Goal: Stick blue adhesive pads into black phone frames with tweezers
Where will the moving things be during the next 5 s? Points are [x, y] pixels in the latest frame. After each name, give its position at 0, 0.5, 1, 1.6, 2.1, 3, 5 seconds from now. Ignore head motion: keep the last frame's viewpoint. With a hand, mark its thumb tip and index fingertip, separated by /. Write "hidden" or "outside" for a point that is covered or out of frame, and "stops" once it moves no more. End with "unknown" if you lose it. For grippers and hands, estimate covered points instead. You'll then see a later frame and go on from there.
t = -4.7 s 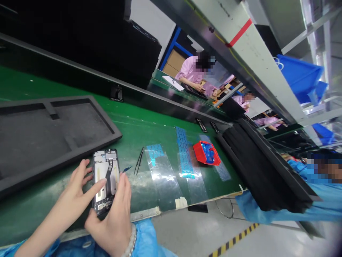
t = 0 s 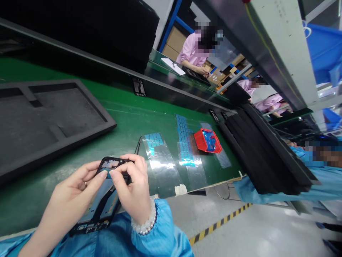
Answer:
black phone frame: [100, 196] [104, 196] [108, 191] [111, 194] [109, 195] [100, 201] [100, 203]
left hand: [111, 173]/[106, 164] [108, 175]/[103, 164] [102, 174]/[104, 159] [106, 181]/[110, 156] [108, 170]/[109, 159] [107, 176]/[109, 159] [110, 177]/[110, 169]
right hand: [113, 170]/[113, 176] [114, 173]/[114, 178] [111, 172]/[122, 162] [113, 170]/[128, 160] [118, 177]/[125, 162] [112, 169]/[106, 171] [125, 171]/[125, 169]

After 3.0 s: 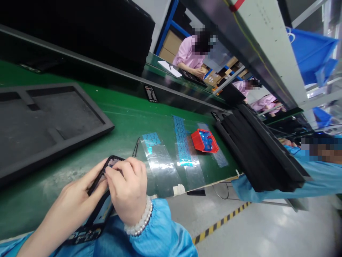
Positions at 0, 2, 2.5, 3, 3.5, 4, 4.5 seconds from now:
black phone frame: [99, 201] [99, 204] [105, 205] [105, 205] [105, 205] [101, 207] [101, 210]
left hand: [106, 177]/[108, 161] [109, 178]/[109, 171] [109, 181]/[108, 180] [108, 181]/[107, 181] [108, 182]/[107, 180] [108, 182]/[106, 181] [111, 186]/[111, 182]
right hand: [110, 170]/[105, 172] [123, 171]/[124, 170] [129, 169]/[127, 171] [132, 170]/[129, 173] [130, 172]/[128, 174] [128, 174]/[125, 172] [121, 185]/[122, 182]

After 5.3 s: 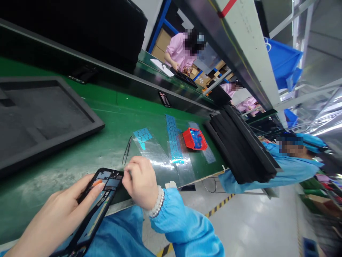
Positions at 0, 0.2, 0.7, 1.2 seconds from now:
right hand: [125, 170]/[123, 172] [122, 176]/[118, 176] [113, 182]/[113, 177] [120, 175]/[118, 173]

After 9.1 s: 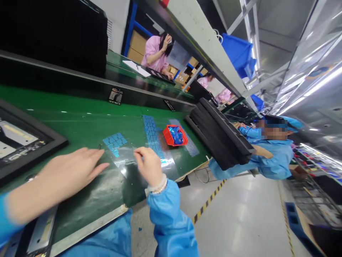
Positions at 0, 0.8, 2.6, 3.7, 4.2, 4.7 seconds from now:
black phone frame: [33, 232] [33, 232] [35, 222] [41, 238] stops
blue adhesive pad: hidden [115, 139] [75, 183] [46, 204] [45, 205] [44, 206]
left hand: [105, 166]/[102, 157] [117, 155]/[115, 147] [28, 220]/[28, 199] [41, 204]/[50, 180] [41, 206]/[48, 180] [38, 205]/[45, 182]
right hand: [136, 154]/[133, 154] [115, 146]/[116, 148] [52, 218]/[57, 186] [57, 202]/[50, 212] [56, 204]/[48, 213] [54, 206]/[47, 215]

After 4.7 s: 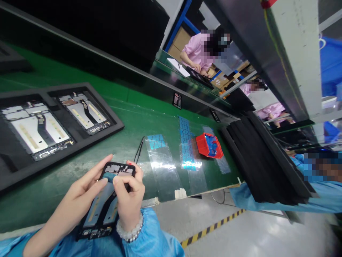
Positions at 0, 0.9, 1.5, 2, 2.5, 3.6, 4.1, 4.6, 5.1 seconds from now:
black phone frame: [105, 200] [108, 201] [108, 202] [111, 203] [109, 205] [101, 211] [104, 212] [100, 219] [97, 222]
blue adhesive pad: [110, 176] [110, 178] [110, 183] [113, 183] [116, 180] hidden hidden hidden hidden
left hand: [107, 174]/[108, 156] [108, 173]/[105, 158] [108, 177]/[99, 161] [107, 183]/[107, 158] [106, 185]/[112, 160] [108, 182]/[109, 160] [109, 183]/[110, 161] [107, 189]/[116, 163] [108, 189]/[119, 165]
right hand: [116, 179]/[111, 184] [118, 179]/[113, 181] [119, 182]/[119, 185] [120, 179]/[127, 163] [114, 185]/[127, 166] [113, 178]/[109, 180] [115, 180]/[112, 183] [114, 189]/[119, 173] [115, 189]/[118, 177]

